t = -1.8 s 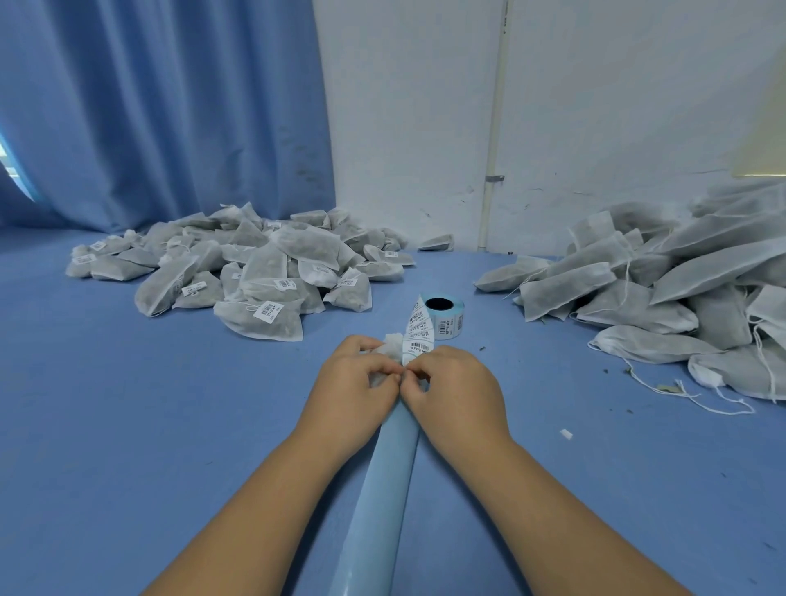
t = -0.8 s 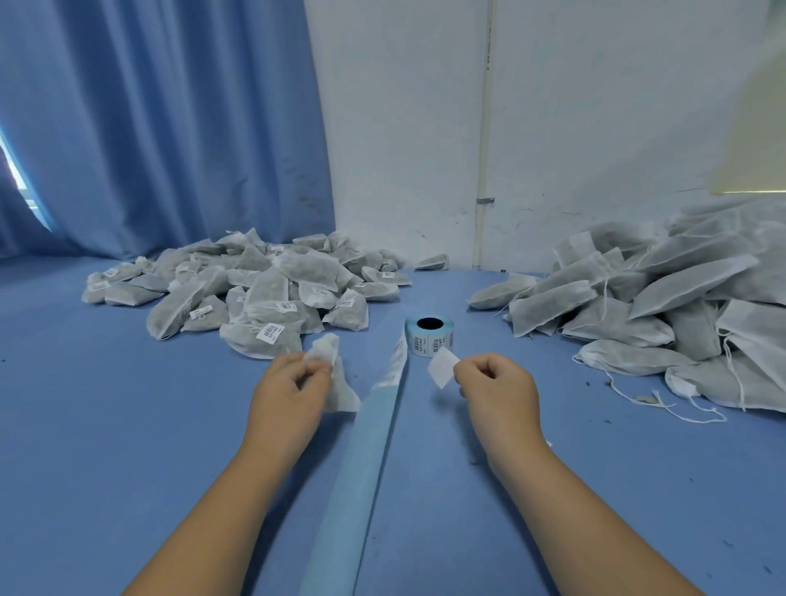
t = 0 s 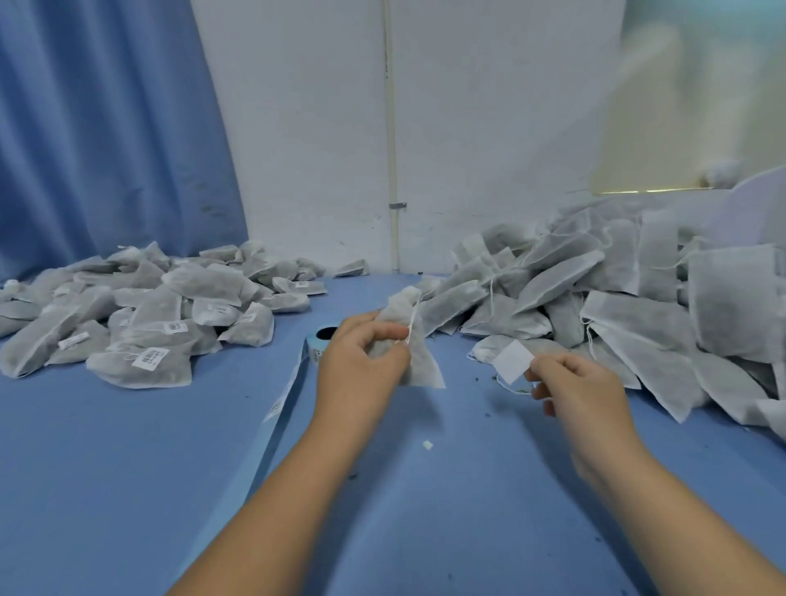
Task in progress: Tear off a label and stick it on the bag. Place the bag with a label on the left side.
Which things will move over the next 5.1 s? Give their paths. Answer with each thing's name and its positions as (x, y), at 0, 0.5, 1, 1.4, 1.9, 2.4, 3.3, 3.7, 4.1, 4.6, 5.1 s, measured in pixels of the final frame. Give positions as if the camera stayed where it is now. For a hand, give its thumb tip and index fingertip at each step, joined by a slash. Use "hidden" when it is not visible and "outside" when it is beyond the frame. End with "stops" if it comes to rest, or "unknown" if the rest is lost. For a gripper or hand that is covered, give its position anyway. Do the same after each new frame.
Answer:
white drawstring bag: (411, 343) (450, 390) (446, 385) (450, 384) (446, 376) (427, 371) (458, 400) (465, 399) (428, 401) (340, 374) (249, 292)
white barcode label: (512, 361) (491, 371) (481, 379) (475, 379) (464, 381) (444, 377) (464, 399) (476, 396) (431, 398) (346, 362) hidden
left hand: (400, 347)/(413, 334) (443, 396)/(449, 364) (444, 395)/(448, 363) (449, 400)/(454, 365) (457, 398)/(454, 365) (432, 369)/(426, 352) (457, 374)/(439, 360) (475, 405)/(457, 369) (420, 382)/(426, 380) (277, 353)/(281, 335) (239, 364)/(251, 346)
right hand: (530, 369)/(523, 375) (510, 374)/(505, 377) (497, 382)/(497, 388) (486, 385)/(484, 393) (463, 391)/(454, 391) (452, 404)/(429, 404) (466, 370)/(466, 403) (481, 360)/(467, 393) (437, 419)/(425, 410) (356, 375)/(347, 379) (258, 287)/(259, 289)

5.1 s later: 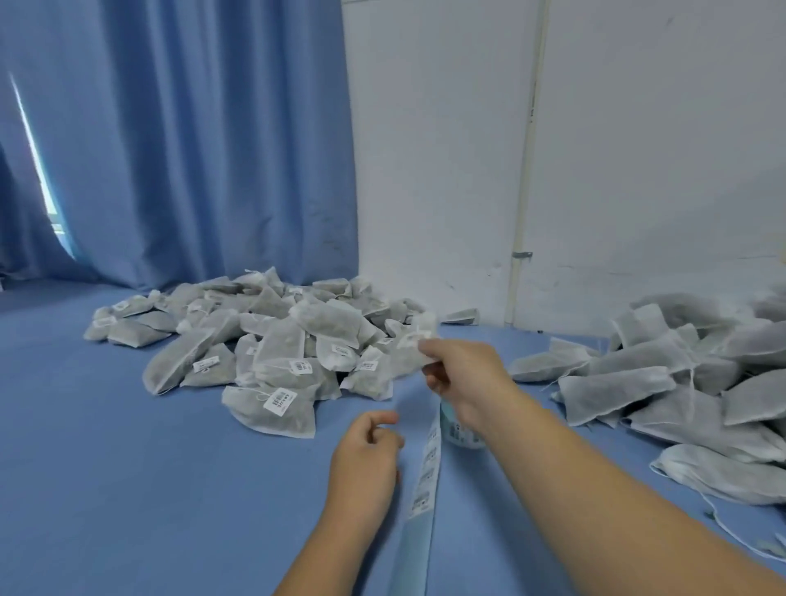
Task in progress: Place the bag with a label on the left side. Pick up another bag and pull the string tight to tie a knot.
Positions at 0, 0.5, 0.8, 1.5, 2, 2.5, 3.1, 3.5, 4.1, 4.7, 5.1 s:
white drawstring bag: (614, 392) (614, 392) (614, 392) (614, 392) (607, 394) (635, 432) (758, 491) (759, 523) (765, 488) (783, 529) (742, 522)
left hand: (383, 434)/(399, 415) (397, 420)/(412, 400) (478, 418)/(491, 394) (588, 483)/(612, 465) (595, 485)/(619, 465) (605, 467)/(635, 458) (773, 526)/(766, 487) (748, 517)/(779, 533) outside outside (739, 545)/(744, 455)
right hand: (415, 347)/(417, 350) (463, 381)/(460, 385) (554, 424)/(544, 424) (668, 470)/(655, 458) (640, 396)/(644, 365) (712, 455)/(693, 426) outside outside outside outside outside

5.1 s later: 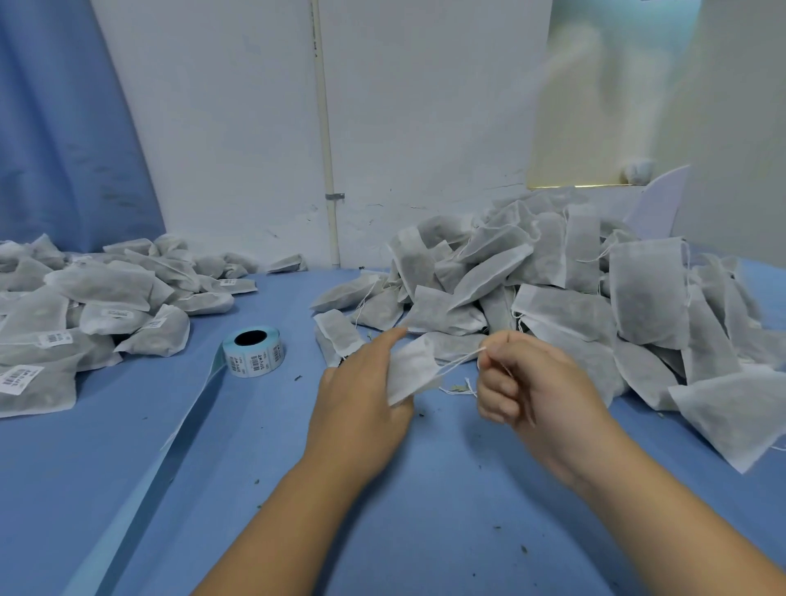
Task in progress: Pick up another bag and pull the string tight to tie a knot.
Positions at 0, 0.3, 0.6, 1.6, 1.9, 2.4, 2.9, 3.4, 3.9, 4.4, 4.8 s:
white drawstring bag: (410, 371) (413, 388) (429, 401) (374, 431) (435, 442) (421, 435) (427, 443) (433, 452) (435, 451) (431, 460) (422, 461)
left hand: (405, 387)/(406, 323) (396, 404)/(415, 350) (417, 416)/(436, 383) (511, 392)/(504, 440) (468, 373)/(495, 411) (437, 347)/(460, 327) (473, 383)/(463, 405) (458, 376)/(475, 407) (444, 370)/(447, 406) (458, 385)/(453, 424) (466, 385)/(471, 417)
right hand: (480, 353)/(489, 371) (505, 342)/(515, 353) (558, 315)/(564, 326) (532, 332)/(546, 347) (514, 345)/(520, 357) (466, 368)/(466, 387) (469, 371)/(473, 380) (469, 366)/(470, 356) (452, 383)/(448, 393) (458, 401)/(462, 405) (476, 410)/(470, 414)

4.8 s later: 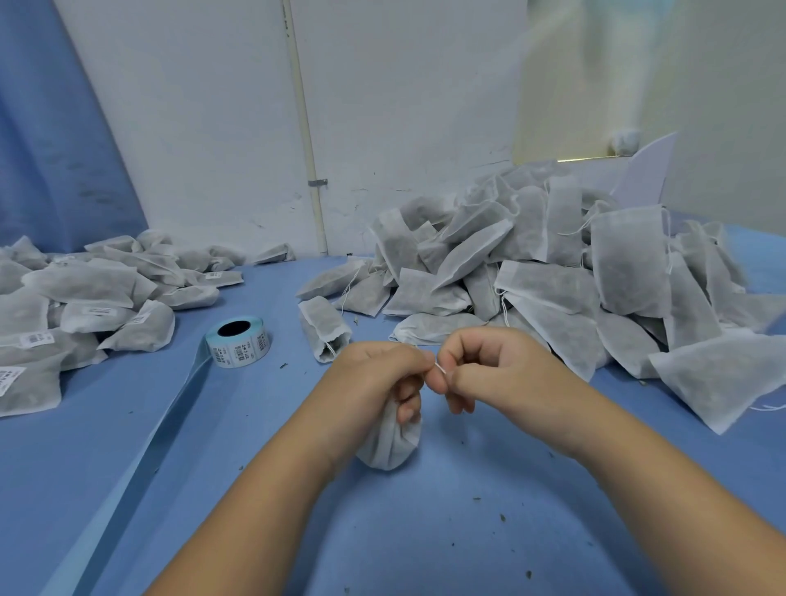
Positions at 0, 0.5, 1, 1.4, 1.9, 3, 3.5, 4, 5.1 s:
left hand: (436, 360)/(442, 391) (460, 368)/(451, 381) (437, 345)/(446, 382) (428, 336)/(435, 370) (434, 343)/(431, 382) (443, 368)/(427, 390) (446, 371)/(439, 393) (444, 372)/(441, 386) (435, 366)/(442, 385)
right hand: (448, 385)/(441, 389) (464, 388)/(448, 390) (459, 382)/(451, 392) (434, 350)/(439, 341) (434, 364)/(419, 371) (441, 366)/(434, 381) (438, 367)/(427, 376) (438, 358)/(434, 359) (433, 366)/(436, 377)

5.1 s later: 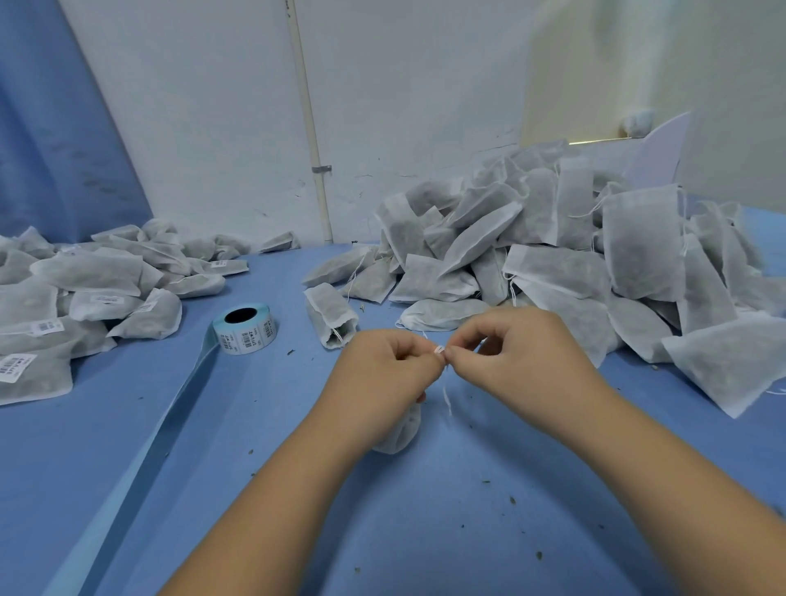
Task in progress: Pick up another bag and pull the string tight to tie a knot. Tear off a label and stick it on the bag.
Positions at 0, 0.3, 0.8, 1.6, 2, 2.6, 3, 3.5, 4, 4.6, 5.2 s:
blue backing strip of label roll: (147, 456) (147, 456) (147, 456) (147, 456) (147, 456) (147, 456) (147, 456) (112, 508) (77, 560) (141, 496) (116, 496)
white drawstring bag: (402, 430) (402, 432) (379, 412) (394, 377) (396, 363) (398, 352) (387, 331) (247, 328) outside (81, 428) (106, 438)
left hand: (444, 350)/(451, 368) (442, 344)/(459, 364) (402, 327)/(417, 352) (382, 328)/(378, 360) (379, 325)/(369, 355) (386, 315)/(418, 326) (398, 342)/(405, 341) (242, 332)/(253, 313) outside (71, 422)/(95, 422) (118, 397)/(151, 412)
right hand: (442, 350)/(445, 361) (447, 348)/(454, 359) (486, 325)/(486, 333) (506, 293)/(507, 299) (422, 378)/(422, 378) (423, 373)/(411, 369) (427, 366)/(393, 337) (360, 381)/(336, 357) (134, 429)/(151, 432) (185, 417)/(179, 407) (135, 430)/(134, 411)

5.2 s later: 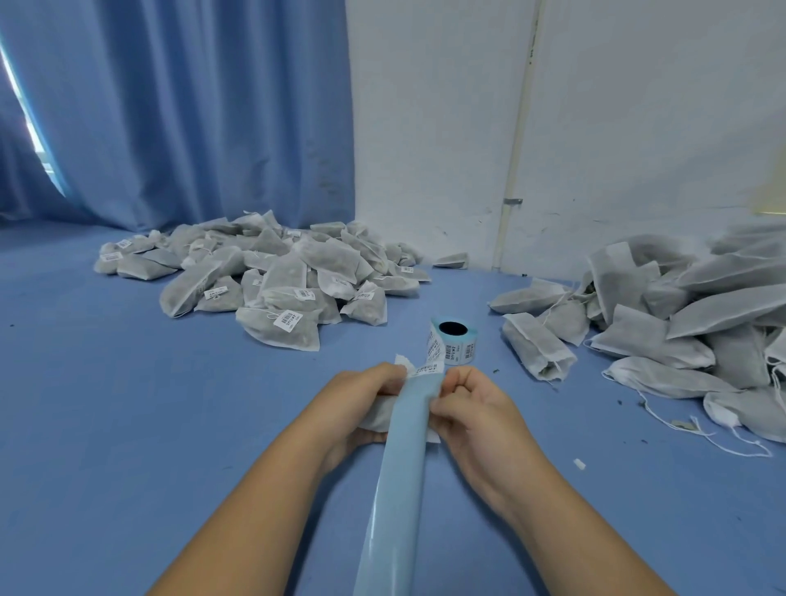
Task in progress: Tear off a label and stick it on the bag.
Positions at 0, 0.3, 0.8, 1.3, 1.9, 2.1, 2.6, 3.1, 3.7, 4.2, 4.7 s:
blue backing strip of label roll: (404, 455) (406, 458) (403, 467) (399, 469) (394, 468) (390, 461) (385, 437) stops
white drawstring bag: (389, 403) (391, 391) (400, 356) (406, 351) (406, 354) (398, 353) (349, 355) (507, 325) (623, 395) (639, 408) (641, 406)
white barcode label: (430, 367) (430, 367) (420, 370) (421, 373) (425, 373) (436, 378) (492, 378) (616, 380) (758, 393) (743, 402) (713, 406)
left hand: (406, 373)/(419, 393) (406, 386)/(417, 394) (416, 387)/(420, 386) (409, 385)/(424, 380) (400, 383)/(418, 384) (392, 380)/(411, 387) (347, 347)/(362, 354) (496, 323)/(520, 318) (605, 397)/(634, 367) (633, 413)/(666, 383) (652, 420)/(681, 390)
right hand: (424, 406)/(436, 391) (424, 427)/(426, 408) (420, 382)/(417, 380) (414, 377)/(421, 389) (432, 382)/(431, 392) (453, 376)/(448, 382) (505, 380)/(498, 381) (608, 380)/(605, 383) (737, 400)/(732, 402) (704, 400)/(711, 408) (676, 410)/(680, 419)

